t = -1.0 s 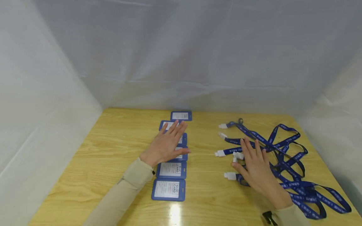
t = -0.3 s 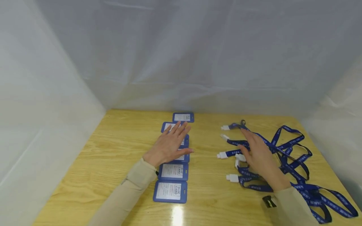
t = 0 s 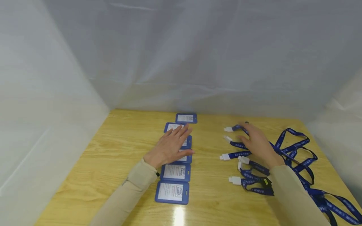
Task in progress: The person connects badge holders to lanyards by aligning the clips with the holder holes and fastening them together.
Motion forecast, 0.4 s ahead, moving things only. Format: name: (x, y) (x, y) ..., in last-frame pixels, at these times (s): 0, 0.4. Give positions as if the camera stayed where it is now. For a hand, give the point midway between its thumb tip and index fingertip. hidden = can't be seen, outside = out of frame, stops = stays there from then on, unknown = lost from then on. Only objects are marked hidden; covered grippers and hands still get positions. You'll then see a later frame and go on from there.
right hand: (232, 129) (226, 124)

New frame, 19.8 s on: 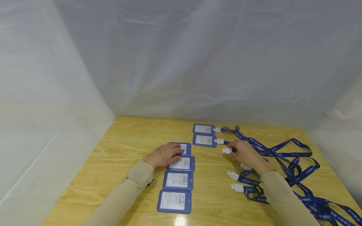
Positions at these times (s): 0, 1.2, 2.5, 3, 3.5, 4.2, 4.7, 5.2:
blue badge holder with white card: (180, 149) (191, 151) (201, 153) stops
blue lanyard with white clip: (233, 150) (231, 150) (222, 153) (221, 152) (221, 151) (222, 150) (225, 154) (225, 154)
left hand: (178, 153) (190, 156) (197, 158) (199, 159) (201, 160) (202, 159) (202, 154) (188, 154)
right hand: (222, 149) (218, 150) (210, 153) (210, 153) (208, 152) (213, 148) (232, 154) (238, 166)

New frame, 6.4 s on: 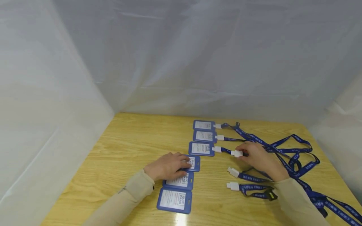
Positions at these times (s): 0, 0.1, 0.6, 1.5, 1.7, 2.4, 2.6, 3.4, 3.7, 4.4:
blue badge holder with white card: (187, 163) (188, 163) (191, 163) (196, 163) (197, 163) (200, 164) stops
blue lanyard with white clip: (243, 153) (243, 154) (238, 156) (230, 159) (228, 161) (224, 162) (224, 162) (222, 162) stops
left hand: (184, 168) (185, 168) (188, 170) (193, 169) (195, 169) (197, 171) (198, 171) (202, 174) unknown
right hand: (230, 153) (229, 154) (225, 156) (216, 159) (215, 160) stops

